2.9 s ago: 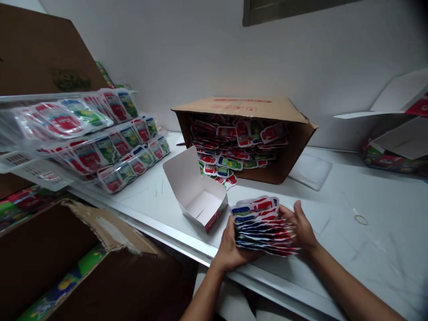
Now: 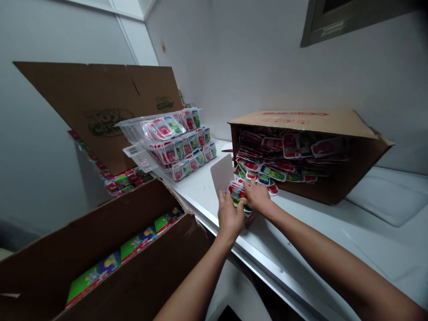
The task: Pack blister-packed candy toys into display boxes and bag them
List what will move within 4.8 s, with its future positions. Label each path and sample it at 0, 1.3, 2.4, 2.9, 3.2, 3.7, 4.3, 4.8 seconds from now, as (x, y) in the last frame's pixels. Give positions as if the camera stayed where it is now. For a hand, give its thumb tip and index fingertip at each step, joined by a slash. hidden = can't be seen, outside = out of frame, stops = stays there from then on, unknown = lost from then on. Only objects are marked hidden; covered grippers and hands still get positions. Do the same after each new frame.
stack of red and green candy blister packs: (241, 195) (249, 216) (252, 211) (253, 212) (253, 210) (252, 208) (248, 201) hidden
single red and green candy blister pack: hidden hidden hidden (250, 180) (253, 173) (250, 226) (249, 221) (258, 226)
right hand: (241, 197)/(245, 186) (256, 241)/(241, 208) (255, 197)/(255, 198) (257, 177)/(254, 173) (266, 170)/(263, 171) (260, 233)/(263, 236) (252, 227)/(246, 201) (270, 251)/(247, 212)

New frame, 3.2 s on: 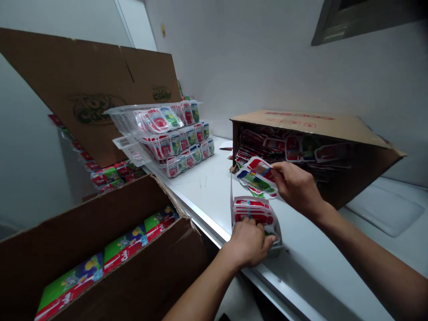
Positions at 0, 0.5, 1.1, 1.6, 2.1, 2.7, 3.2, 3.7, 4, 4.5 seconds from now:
stack of red and green candy blister packs: (254, 216) (254, 214) (249, 206) hidden hidden hidden hidden hidden hidden hidden
Cola and Sprite display box: (257, 228) (253, 228) (253, 229) (254, 235) (284, 250) (292, 249) (287, 249) (289, 253) (288, 252) (292, 254)
single red and green candy blister pack: (258, 177) (252, 234) (249, 227) (260, 234) (274, 230) (287, 242) (282, 244) (286, 248) (286, 247) (291, 249)
left hand: (276, 236)/(265, 232) (242, 250)/(246, 246) (247, 237)/(235, 216) (256, 261)/(239, 236) (246, 250)/(246, 238) (269, 243)/(261, 227) (262, 240)/(259, 228) (275, 244)/(261, 225) (274, 248)/(275, 234) (277, 247)/(279, 241)
right hand: (273, 174)/(269, 174) (263, 242)/(264, 245) (253, 234)/(246, 206) (271, 262)/(247, 217) (281, 264)/(262, 243) (294, 259)/(281, 244) (278, 268)/(258, 248) (283, 274)/(267, 236) (283, 260)/(265, 237) (304, 246)/(309, 241)

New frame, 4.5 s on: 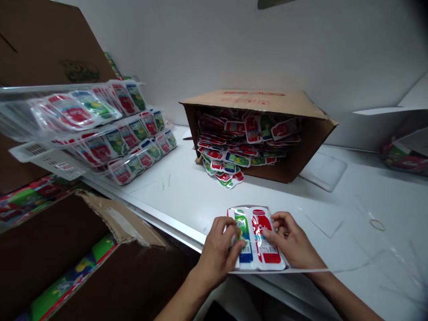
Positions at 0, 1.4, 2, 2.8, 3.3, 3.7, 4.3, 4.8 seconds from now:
left hand: (241, 242)/(244, 234) (268, 195)/(268, 184) (240, 229)/(228, 217) (241, 235)/(225, 208) (240, 225)/(235, 212) (242, 226)/(233, 211) (240, 212)/(241, 211) (241, 212)/(240, 213)
right hand: (266, 230)/(271, 222) (277, 241)/(271, 221) (276, 246)/(269, 226) (275, 238)/(277, 216) (245, 220)/(238, 205) (246, 217)/(241, 210) (247, 219)/(239, 211) (260, 213)/(256, 213)

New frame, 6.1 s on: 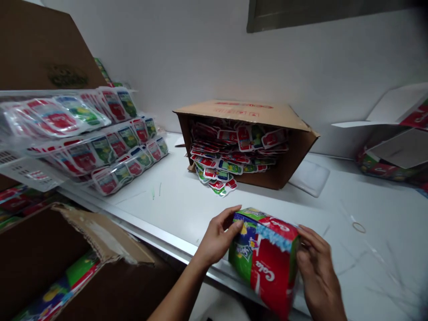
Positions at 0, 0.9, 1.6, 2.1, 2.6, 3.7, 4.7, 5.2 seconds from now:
Cola and Sprite display box: (265, 256) (264, 235) (290, 243) (292, 253) (292, 253) (292, 253) (292, 253) (293, 249)
clear plastic bag: hidden hidden (308, 170) (375, 149) (304, 158) (293, 166) (320, 225) (305, 216)
left hand: (244, 221)/(242, 208) (269, 212)/(269, 208) (290, 218)/(289, 221) (288, 207)/(282, 201) (293, 184)/(282, 190) (261, 168)/(252, 153) (278, 234)/(279, 214) (276, 249)/(269, 220)
right hand: (298, 252)/(297, 232) (275, 235)/(271, 213) (303, 180)/(304, 185) (426, 144)/(401, 143) (367, 148)/(347, 153) (304, 168)/(300, 163) (345, 266)/(349, 261) (336, 260)/(338, 255)

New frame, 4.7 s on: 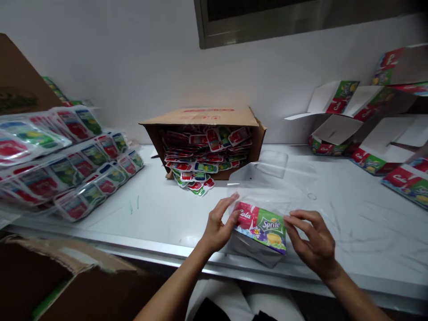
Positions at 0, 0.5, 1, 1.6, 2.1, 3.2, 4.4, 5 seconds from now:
Cola and Sprite display box: (259, 233) (255, 224) (254, 222) (254, 222) (256, 222) (256, 223) (255, 223) (257, 226)
clear plastic bag: (267, 198) (257, 194) (261, 208) (260, 208) (255, 211) (254, 215) (253, 216) (256, 221)
left hand: (238, 213)/(240, 197) (239, 226)/(231, 204) (244, 237)/(232, 211) (241, 232)/(235, 214) (241, 235)/(232, 219) (234, 234)/(232, 221) (227, 239)/(230, 231) (222, 227)/(228, 225)
right hand: (288, 224)/(286, 219) (285, 223)/(279, 216) (291, 237)/(285, 232) (282, 234)/(283, 196) (267, 235)/(273, 199) (267, 235)/(272, 199) (281, 226)/(274, 200) (271, 242)/(277, 206)

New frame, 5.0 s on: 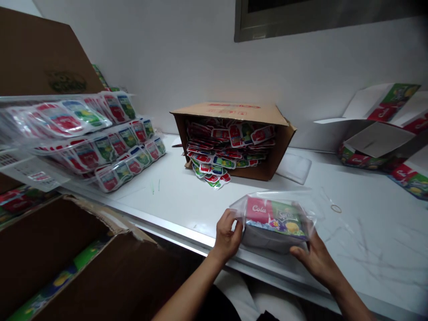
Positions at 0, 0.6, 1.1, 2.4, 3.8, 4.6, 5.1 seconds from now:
left hand: (240, 219)/(246, 218) (241, 222)/(244, 218) (247, 230)/(244, 219) (239, 228)/(244, 221) (259, 235)/(257, 216) (261, 240)/(252, 208) (263, 236)/(254, 208)
right hand: (290, 243)/(299, 209) (291, 239)/(301, 213) (294, 239)/(299, 218) (315, 235)/(305, 218) (292, 220)/(288, 214) (281, 243)/(281, 219) unknown

